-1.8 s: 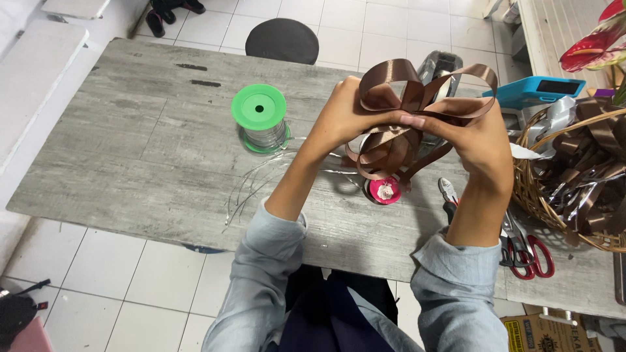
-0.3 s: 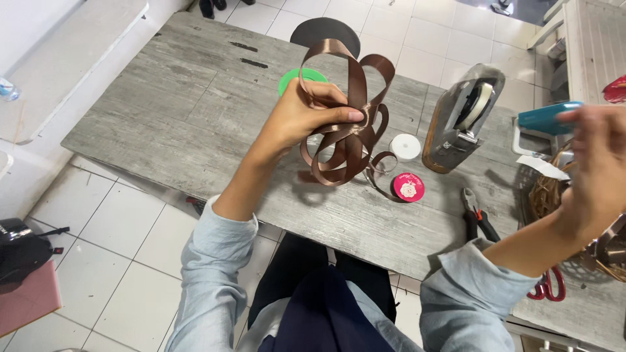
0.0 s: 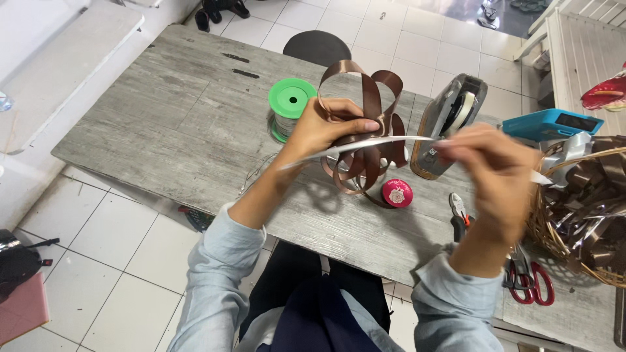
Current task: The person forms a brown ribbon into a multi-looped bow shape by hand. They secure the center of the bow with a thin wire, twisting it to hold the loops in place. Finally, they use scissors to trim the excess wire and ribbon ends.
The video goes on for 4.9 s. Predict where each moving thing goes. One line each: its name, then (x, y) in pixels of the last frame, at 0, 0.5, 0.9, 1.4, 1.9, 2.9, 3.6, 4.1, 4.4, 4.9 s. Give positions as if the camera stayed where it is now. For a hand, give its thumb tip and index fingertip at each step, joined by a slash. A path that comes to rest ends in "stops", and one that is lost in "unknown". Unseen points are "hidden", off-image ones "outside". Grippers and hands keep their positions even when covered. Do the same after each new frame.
brown ribbon bow: (372, 127) (372, 127) (374, 134) (389, 131) (389, 132) (378, 127) (375, 149) (371, 137) (373, 140) (394, 140)
silver wire twist tie: (367, 143) (364, 140) (364, 146) (371, 135) (389, 133) (386, 129) (382, 138) (380, 144) (395, 148) (407, 151)
left hand: (377, 126)/(369, 125) (381, 133)/(368, 127) (384, 134)/(371, 128) (374, 148)/(383, 131) (373, 125)/(375, 132) (376, 129)/(364, 127) (390, 157)/(386, 145) (379, 143)/(376, 134) (384, 147)/(383, 140) (412, 144)/(408, 135)
right hand: (447, 146)/(442, 147) (385, 137)/(392, 132) (383, 140)/(388, 143) (396, 131)/(407, 141) (395, 131)/(404, 133) (391, 131)/(385, 130) (393, 157)/(390, 165) (387, 138)/(392, 129) (415, 146)/(414, 140) (411, 154)/(405, 145)

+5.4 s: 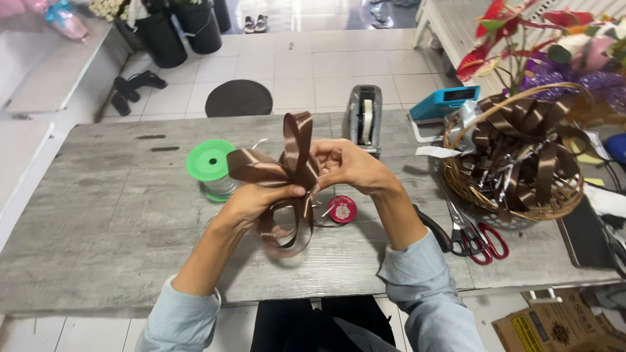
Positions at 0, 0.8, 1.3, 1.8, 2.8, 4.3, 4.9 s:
brown ribbon bow: (295, 184) (295, 213) (318, 214) (328, 212) (326, 211) (309, 187) (317, 211)
silver wire twist tie: (319, 201) hidden hidden (369, 221) hidden hidden hidden
left hand: (312, 189)/(305, 184) (304, 223)/(298, 209) (331, 224)/(323, 215) (342, 224)/(331, 212) (328, 216)/(330, 212) (320, 197)/(323, 193) (327, 213)/(332, 217)
right hand: (308, 195)/(306, 170) (314, 217)/(318, 212) (337, 216)/(346, 215) (342, 208)/(347, 206) (341, 212)/(340, 205) (333, 189)/(332, 187) (336, 207)/(333, 200)

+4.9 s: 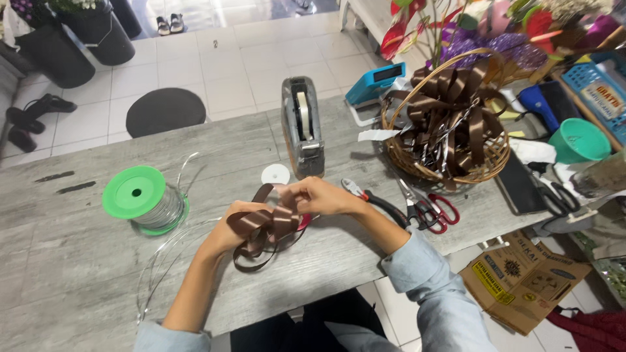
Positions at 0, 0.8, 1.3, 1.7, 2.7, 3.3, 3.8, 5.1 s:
brown ribbon bow: (266, 225) (259, 214) (260, 211) (260, 213) (276, 219) (281, 220) (285, 218) (280, 228)
silver wire twist tie: hidden hidden (308, 180) (293, 189) hidden (321, 186) (321, 180) (315, 236)
left hand: (277, 225)/(283, 228) (272, 214)/(268, 211) (270, 212)/(270, 205) (273, 219)/(274, 212) (277, 224)/(280, 216) (285, 221)/(281, 221) (287, 223)/(281, 205) (293, 231)/(290, 220)
right hand: (286, 216)/(281, 209) (275, 209)/(283, 210) (282, 211)/(284, 212) (277, 217)/(287, 211) (284, 222)/(285, 212) (290, 224)/(286, 224) (287, 222)/(290, 214) (297, 229)/(297, 230)

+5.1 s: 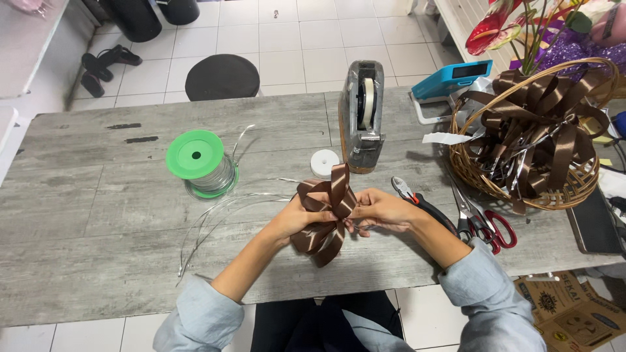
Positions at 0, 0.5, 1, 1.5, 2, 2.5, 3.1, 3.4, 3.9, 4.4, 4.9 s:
brown ribbon bow: (331, 213) (323, 201) (318, 196) (326, 209) (332, 209) (337, 201) (340, 199) (339, 198) (322, 164) (321, 164) (330, 189)
silver wire twist tie: (364, 228) (367, 218) (367, 224) (367, 229) (388, 237) hidden hidden hidden (351, 163) (328, 180) (335, 223)
left hand: (345, 220)/(343, 207) (331, 204)/(329, 199) (326, 196)/(328, 189) (340, 212)/(337, 201) (345, 215)/(340, 194) (343, 206)/(339, 197) (340, 201)/(333, 196) (334, 202)/(322, 210) (274, 162)/(321, 155) (326, 185)/(313, 167) (333, 197)/(325, 183)
right hand: (346, 217)/(346, 219) (333, 204)/(334, 196) (332, 199)/(337, 194) (345, 207)/(343, 206) (344, 210)/(342, 202) (354, 199)/(352, 196) (349, 193)/(355, 190) (351, 198)/(361, 197) (366, 171)/(366, 168) (336, 195)/(339, 195) (349, 182)/(366, 162)

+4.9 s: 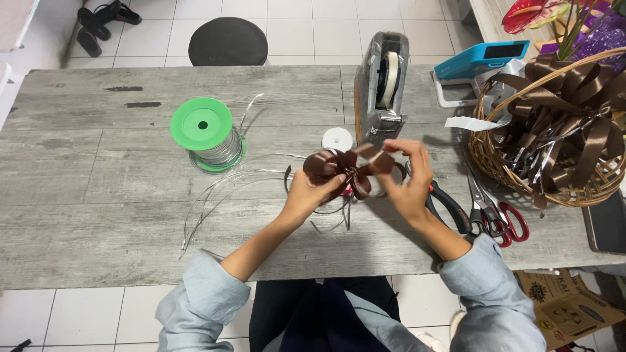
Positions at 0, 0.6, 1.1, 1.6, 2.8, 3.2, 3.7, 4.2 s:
brown ribbon bow: (346, 172) (350, 161) (350, 177) (360, 191) (360, 185) (368, 177) (385, 185) (393, 161)
silver wire twist tie: (348, 207) (339, 188) hidden hidden hidden hidden (337, 164) (353, 169)
left hand: (348, 180)/(341, 165) (320, 156)/(325, 148) (351, 186)/(325, 137) (356, 191)/(346, 152) (339, 189)/(344, 187) (356, 198)/(357, 204) (354, 191)/(352, 183) (358, 186)/(344, 187)
right hand: (369, 166)/(387, 146) (404, 146)/(399, 127) (369, 182)/(372, 163) (370, 188)/(366, 177) (374, 189)/(377, 173) (377, 175)/(382, 164) (375, 193)/(374, 170) (380, 161)/(385, 161)

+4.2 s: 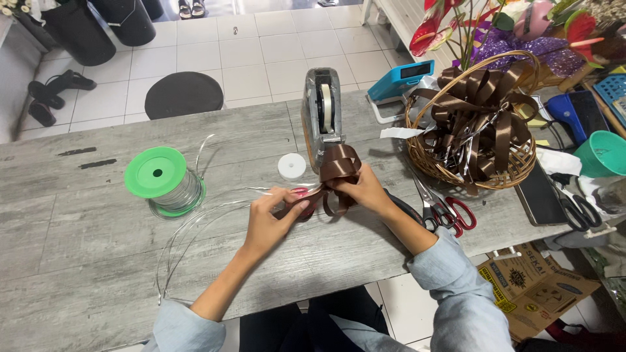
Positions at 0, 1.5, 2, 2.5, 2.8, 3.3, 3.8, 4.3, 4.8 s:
brown ribbon bow: (335, 176) (386, 161) (386, 177) (381, 179) (379, 180) (374, 178) (374, 179) (371, 180) (367, 180)
silver wire twist tie: (298, 189) hidden (333, 186) (340, 196) stops
ribbon roll with pink label: (298, 195) (272, 207) (287, 207) hidden hidden hidden hidden (248, 197) (247, 203)
black-handled scissors: (431, 206) hidden hidden (432, 207) (434, 210) (478, 228) (370, 217) (369, 219) (370, 222)
left hand: (309, 204)/(296, 207) (280, 190)/(276, 203) (304, 197)/(299, 208) (303, 195)/(297, 203) (299, 194)/(295, 201) (298, 194)/(292, 203) (299, 192)/(292, 197) (288, 214)/(283, 206) (286, 207)/(282, 209)
right hand: (325, 179)/(330, 177) (379, 158)/(379, 156) (381, 176)/(388, 172) (440, 205)/(450, 203) (433, 223)/(449, 214) (482, 248)/(493, 248) (374, 234)/(388, 236) (373, 234)/(386, 237) (373, 231)/(380, 237)

